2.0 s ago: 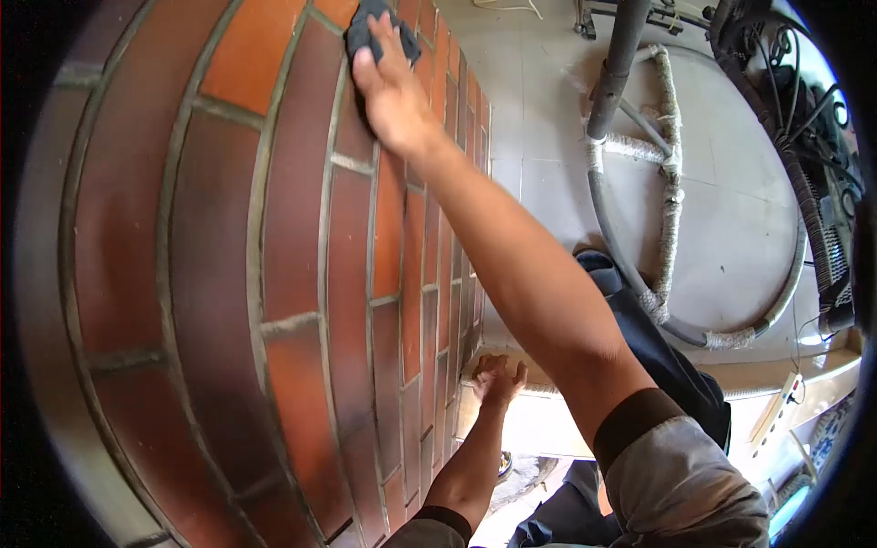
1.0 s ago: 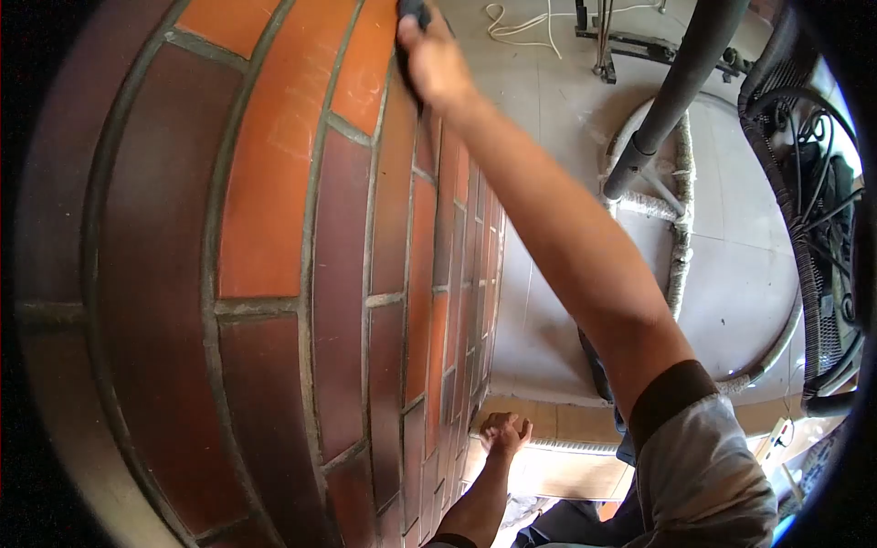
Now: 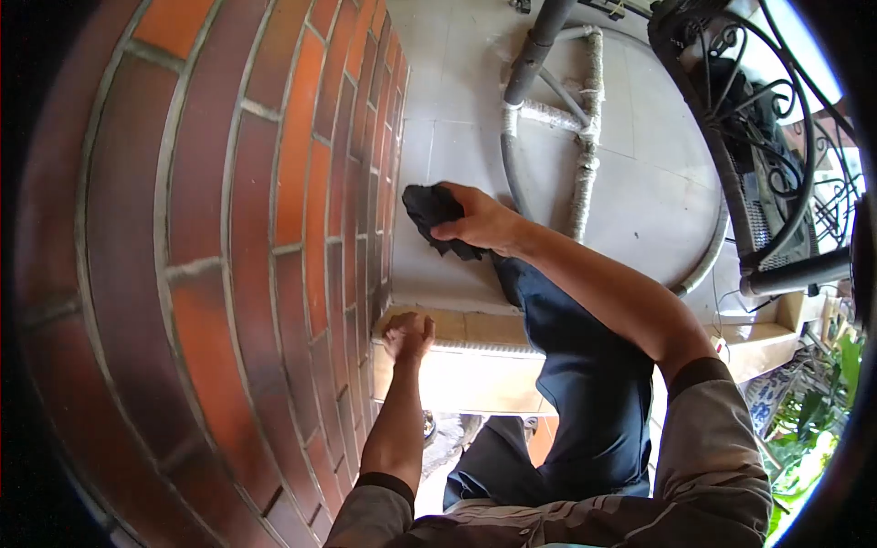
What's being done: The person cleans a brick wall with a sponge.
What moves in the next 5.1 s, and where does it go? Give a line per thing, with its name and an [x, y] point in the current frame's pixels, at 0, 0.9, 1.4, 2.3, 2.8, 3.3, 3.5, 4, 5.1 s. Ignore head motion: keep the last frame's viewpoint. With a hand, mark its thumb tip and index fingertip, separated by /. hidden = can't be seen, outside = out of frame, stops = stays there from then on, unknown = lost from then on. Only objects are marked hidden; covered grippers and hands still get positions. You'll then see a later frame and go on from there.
dark grey cleaning sponge: [438, 216] hidden hidden [581, 336] [582, 334] [583, 334] [581, 328] [582, 330] [586, 333]
left hand: [427, 321]/[416, 324] [438, 347]/[430, 333] [432, 348]/[417, 325] [400, 362]/[395, 334] [371, 367]/[386, 359] [392, 424]/[388, 400] [405, 406]/[410, 385] [448, 391]/[439, 379] [435, 392]/[426, 378]
right hand: [435, 231]/[425, 209] [576, 332]/[577, 309] [568, 333]/[565, 310] [592, 349]/[585, 326] [592, 346]/[588, 320] [594, 346]/[590, 321] [593, 343]/[590, 317] [592, 345]/[589, 320] [592, 349]/[597, 327]

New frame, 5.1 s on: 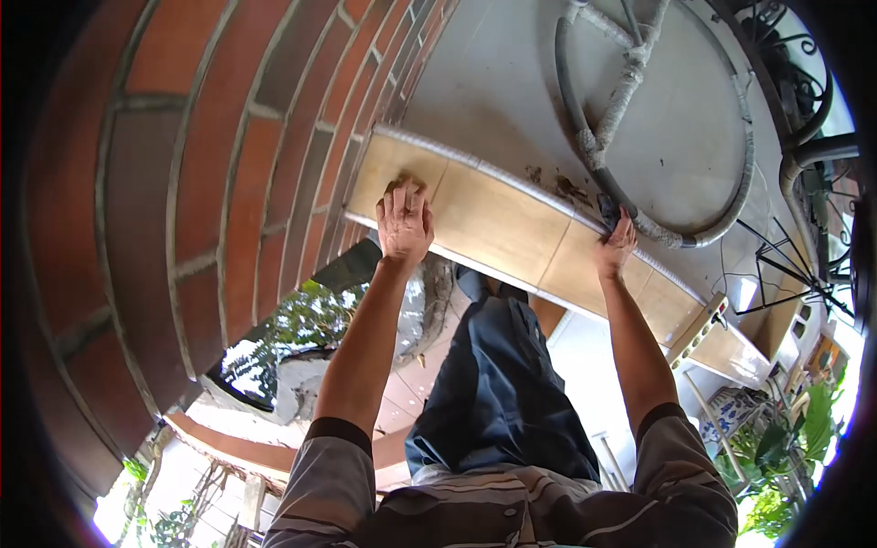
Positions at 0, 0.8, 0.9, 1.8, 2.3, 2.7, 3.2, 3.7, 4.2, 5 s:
dark grey cleaning sponge: [608, 211] [492, 44] [400, 5] outside outside outside outside [398, 8] [355, 68] [344, 50]
left hand: [427, 212]/[423, 184] [440, 124]/[427, 135] [432, 144]/[420, 153] [440, 134]/[432, 129] [434, 129]/[425, 129] [429, 151]/[421, 142] [440, 129]/[430, 102] [438, 125]/[423, 95] [438, 121]/[428, 124] [442, 159]/[432, 138]
right hand: [610, 234]/[622, 205] [485, 53]/[490, 42] [399, 33]/[414, 10] outside outside outside outside outside [360, 53]/[376, 46] [352, 30]/[360, 9]

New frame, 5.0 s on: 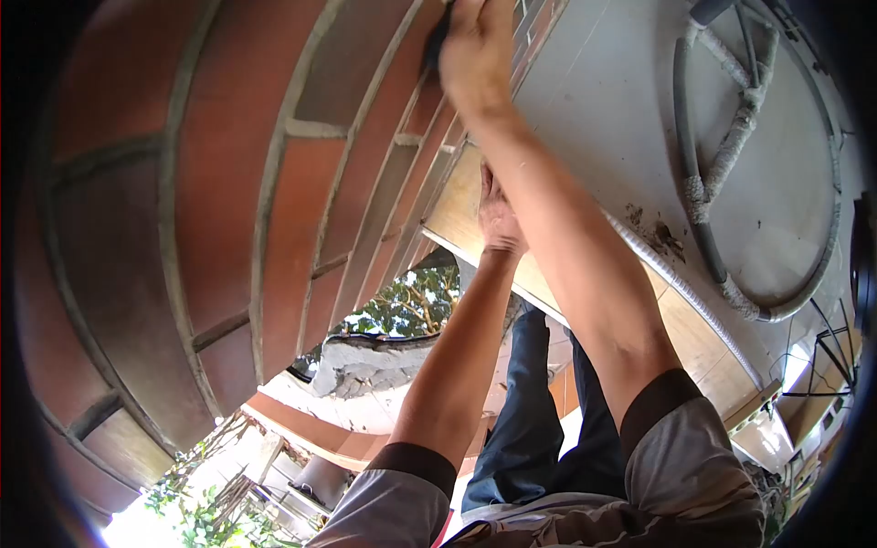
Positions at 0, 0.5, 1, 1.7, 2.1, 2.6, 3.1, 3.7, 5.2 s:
dark grey cleaning sponge: [438, 41] outside outside [103, 151] [130, 222] [67, 362] hidden outside [415, 199]
left hand: [545, 193]/[537, 163] [543, 190]/[531, 159] [541, 187]/[531, 155] [542, 186]/[533, 157] [543, 185]/[535, 155] [542, 186]/[535, 157] [542, 186]/[534, 154] [538, 186]/[532, 158] [529, 246]/[520, 218]
right hand: [452, 16]/outside outside outside [120, 241]/[52, 173] [154, 280]/[126, 263] [98, 336]/[73, 318] unknown

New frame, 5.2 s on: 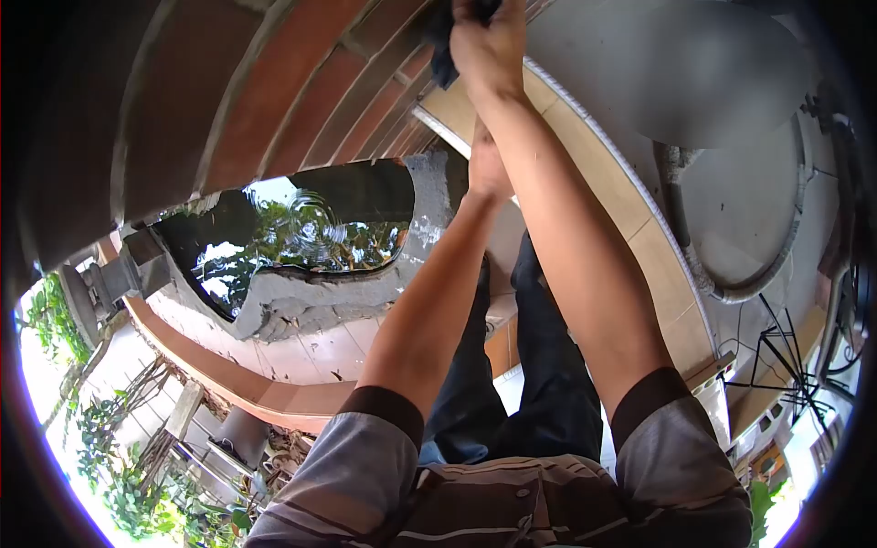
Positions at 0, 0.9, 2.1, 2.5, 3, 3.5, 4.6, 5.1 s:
dark grey cleaning sponge: [447, 41] [418, 95] [461, 254] [427, 164] [417, 135] [400, 144] [441, 26] [430, 19]
left hand: [528, 142]/[522, 115] [473, 423]/[466, 421] [455, 353]/[464, 343] [348, 171]/[319, 190] [351, 158]/[333, 180] [348, 173]/[327, 185] [340, 187]/[317, 180] [333, 210]/[305, 195]
right hand: [463, 2]/outside [413, 97]/[429, 78] [456, 250]/[465, 239] [427, 178]/[438, 162] [413, 152]/[425, 134] [399, 164]/[400, 147] [434, 41]/[468, 13] [418, 46]/[446, 8]

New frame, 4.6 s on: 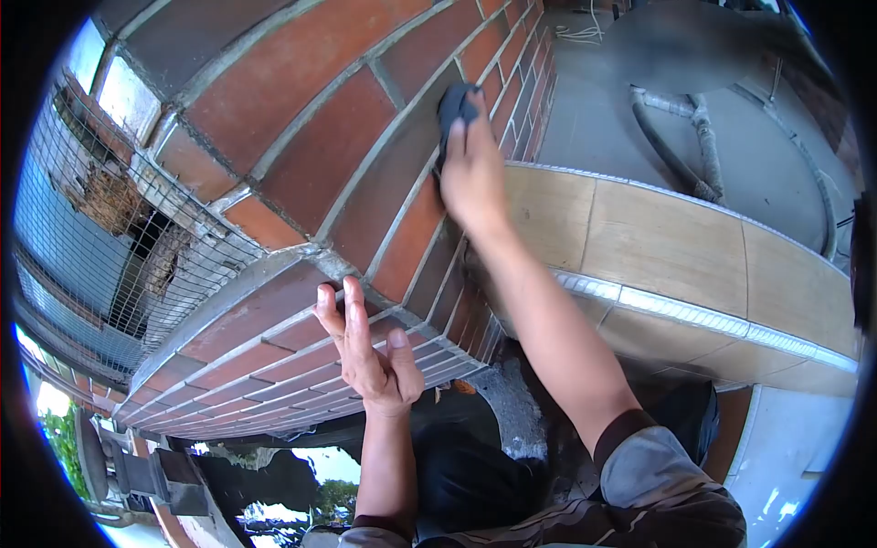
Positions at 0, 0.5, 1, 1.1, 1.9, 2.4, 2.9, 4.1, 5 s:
dark grey cleaning sponge: [456, 115] [443, 88] [334, 94] [322, 117] [157, 37] [366, 233] [442, 241] [440, 278] [525, 364]
left hand: [391, 330]/[352, 294] [383, 357]/[334, 311] [391, 351]/[336, 308] [393, 349]/[338, 305] [421, 328]/[361, 286] [399, 358]/[341, 295] [395, 360]/[337, 295] [417, 339]/[381, 303] [364, 333]/[371, 326]
right hand: [456, 130]/[473, 95] [442, 111]/[453, 83] [339, 164]/[346, 81] [336, 180]/[327, 95] [176, 71]/outside [382, 277]/[359, 214] [431, 279]/[453, 227] [432, 314]/[449, 270] [523, 351]/[529, 356]

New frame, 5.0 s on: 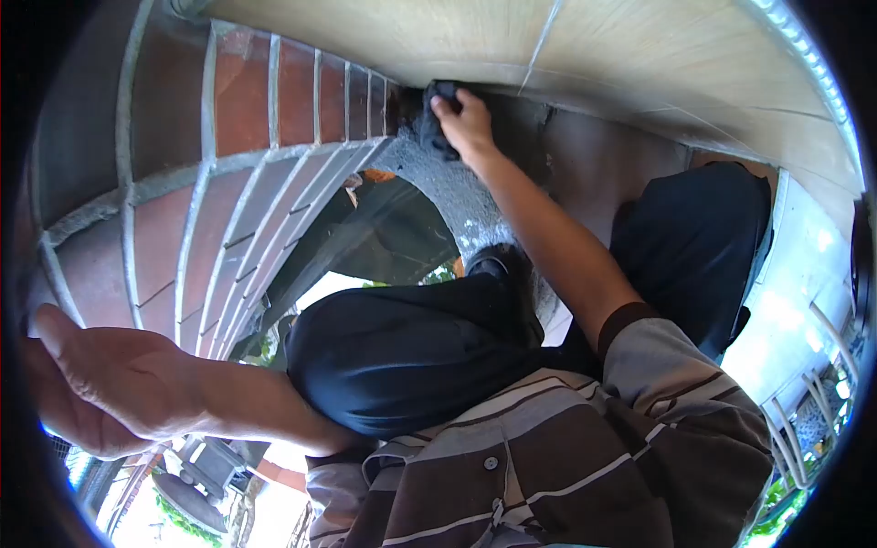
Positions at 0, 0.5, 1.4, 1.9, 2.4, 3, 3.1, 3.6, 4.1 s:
dark grey cleaning sponge: [441, 118] [433, 113] [405, 113] [392, 97] [361, 94] [392, 97] [399, 103] [398, 103] [385, 113]
left hand: [44, 349]/[46, 319] [53, 369]/[76, 335] [45, 329]/[86, 306] unknown
right hand: [431, 102]/[443, 105] [423, 109]/[437, 101] [404, 106]/[412, 108] [394, 109]/[393, 93] [368, 106]/[370, 94] [403, 105]/[395, 92] [403, 104]/[397, 96] [406, 110]/[403, 100] [387, 121]/[394, 115]

